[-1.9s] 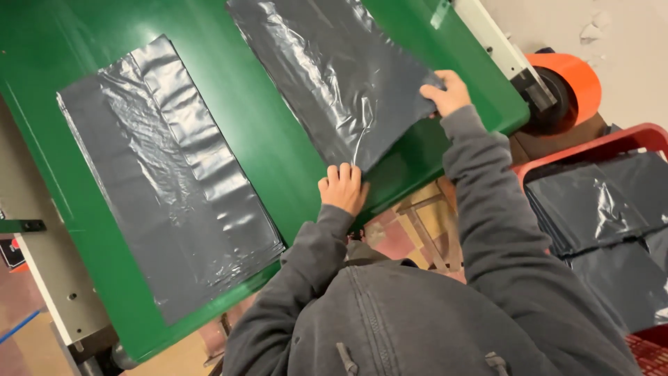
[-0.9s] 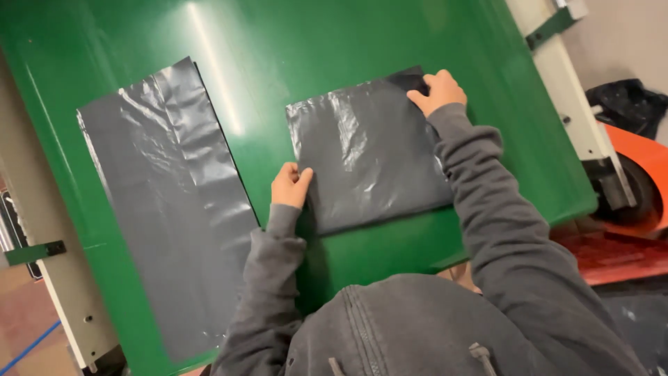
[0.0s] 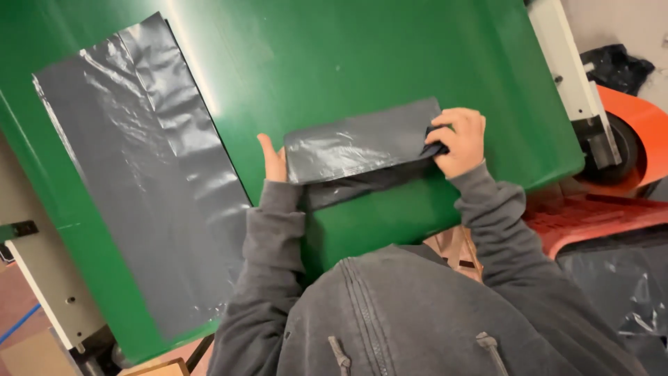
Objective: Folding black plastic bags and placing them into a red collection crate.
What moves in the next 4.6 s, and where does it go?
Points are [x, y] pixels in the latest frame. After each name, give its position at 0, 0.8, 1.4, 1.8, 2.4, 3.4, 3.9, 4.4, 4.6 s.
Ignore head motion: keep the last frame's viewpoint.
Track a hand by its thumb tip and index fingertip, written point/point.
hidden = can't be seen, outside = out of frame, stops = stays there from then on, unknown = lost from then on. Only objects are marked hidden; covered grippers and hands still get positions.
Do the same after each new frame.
black plastic bag: [363, 149] [361, 157] [370, 154] [386, 166] [397, 154] [391, 153] stops
black plastic bag: [144, 172] [144, 172] [144, 172] [144, 172] [144, 172] [144, 172] [193, 226] [197, 230] [228, 240]
left hand: [264, 133]/[304, 129] [346, 185]/[312, 149] [340, 196]/[334, 200] [357, 154]/[364, 175] [367, 150]/[356, 147] [247, 317]/[208, 279] [234, 321]/[202, 303] [199, 356]/[194, 348] [178, 323]/[171, 314]
right hand: [434, 139]/[426, 141] [386, 151]/[402, 108] [344, 217]/[342, 173] [381, 205]/[379, 202] [423, 161]/[430, 157] [278, 309]/[253, 261] [266, 292]/[258, 276] [293, 296]/[291, 292] [299, 252]/[293, 244]

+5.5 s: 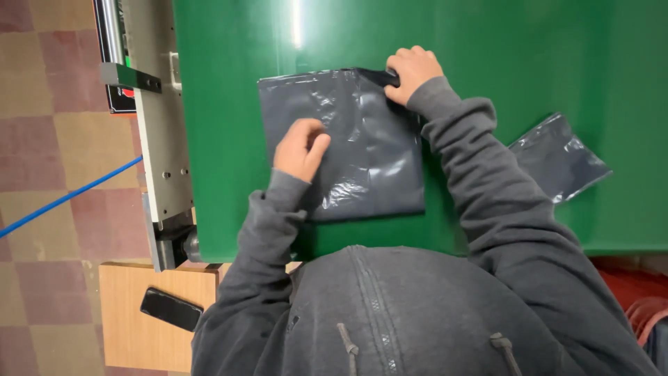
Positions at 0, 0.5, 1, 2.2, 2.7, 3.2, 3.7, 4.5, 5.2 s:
black plastic bag: [344, 146] [341, 179] [347, 192] [438, 207] [541, 152] [537, 168] [592, 298] outside outside
left hand: [316, 135]/[317, 128] [262, 162]/[268, 151] [308, 218]/[304, 221] [433, 210]/[418, 200] [545, 129]/[514, 123] [549, 150]/[546, 133] [620, 293]/[648, 286] outside outside
right hand: [390, 90]/[393, 75] [405, 197]/[396, 196] [383, 219]/[370, 200] [444, 213]/[462, 199] [567, 169]/[585, 162] [553, 166]/[616, 133] [638, 321]/[647, 294] outside outside

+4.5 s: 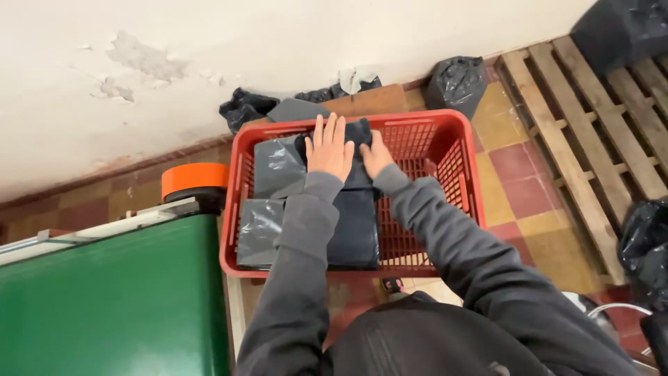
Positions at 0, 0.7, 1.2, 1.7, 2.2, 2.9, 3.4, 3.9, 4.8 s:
left hand: [350, 146]/[341, 120] [354, 149]/[338, 120] outside outside outside outside outside outside outside
right hand: [362, 145]/[366, 131] [376, 144]/[378, 153] [274, 351]/[266, 352] [235, 326]/[238, 330] [187, 320]/[186, 306] [125, 314]/[113, 302] [108, 343]/[95, 333] [76, 328]/[58, 319] [70, 337]/[50, 335]

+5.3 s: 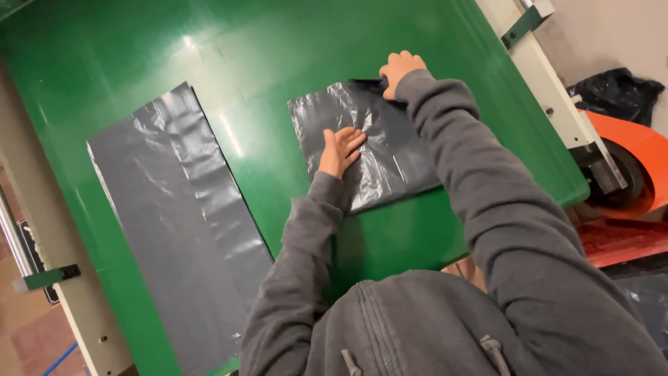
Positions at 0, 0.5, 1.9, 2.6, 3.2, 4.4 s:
black plastic bag: [367, 144] [381, 176] [400, 188] [408, 179] [395, 183] [395, 183]
black plastic bag: [179, 230] [179, 230] [179, 230] [179, 230] [179, 230] [214, 259]
left hand: [321, 129]/[354, 127] [310, 168]/[315, 164] [361, 177]/[363, 185] [369, 177]/[359, 177] [262, 328]/[228, 297] [155, 304]/[156, 296]
right hand: [391, 93]/[387, 77] [440, 182]/[431, 176] [415, 197]/[411, 197] [371, 194]/[367, 164] [298, 343]/[268, 293] [269, 245]/[266, 237]

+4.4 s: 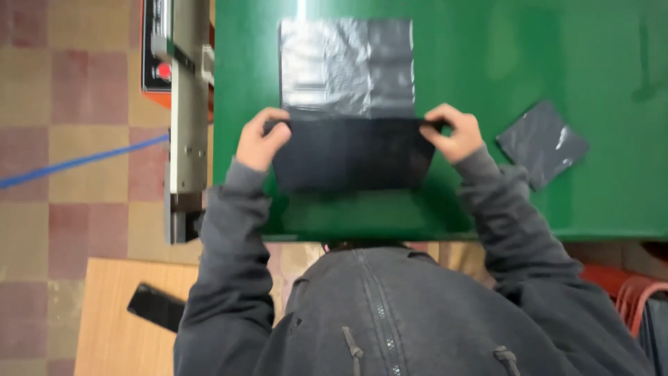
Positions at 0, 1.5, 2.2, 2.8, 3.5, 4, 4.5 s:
black plastic bag: [350, 120] [338, 115] [369, 142] [391, 138] [519, 136] [526, 137] [597, 289]
left hand: [285, 128]/[288, 121] [282, 122]/[265, 102] [347, 129]/[348, 150] [389, 122]/[383, 115] [526, 113]/[509, 109] [537, 124]/[536, 109] [643, 294]/outside
right hand: [421, 131]/[426, 120] [397, 126]/[390, 120] [359, 178]/[349, 171] [409, 157]/[412, 156] [554, 146]/[561, 151] [560, 146]/[604, 132] [655, 334]/outside

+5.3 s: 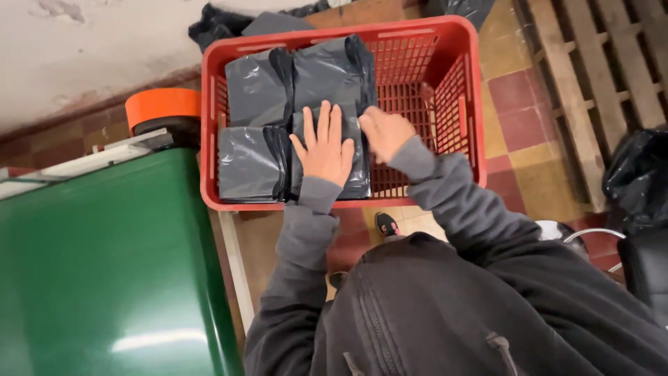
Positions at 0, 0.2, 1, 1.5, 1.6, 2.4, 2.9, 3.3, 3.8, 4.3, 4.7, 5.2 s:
black plastic bag: [332, 155] [330, 155] [341, 137] [341, 137] [341, 137] [341, 137] [341, 137] hidden hidden hidden hidden hidden
left hand: [347, 141]/[336, 108] [353, 146]/[338, 113] [237, 353]/[205, 360] [255, 364]/[213, 368] [251, 359]/[209, 362] [208, 325]/[166, 343] outside outside [98, 371]/outside [99, 314]/[87, 316] outside/[122, 337] [158, 356]/[124, 375]
right hand: [354, 116]/[363, 111] [377, 106]/[375, 119] [246, 262]/[250, 266] [230, 254]/[240, 248] [228, 254]/[238, 250] [165, 238]/[168, 222] [113, 279]/[94, 276] [61, 278]/[54, 267] [79, 274]/[52, 272] [80, 272]/[66, 266] [110, 273]/[99, 284] [146, 276]/[132, 284]

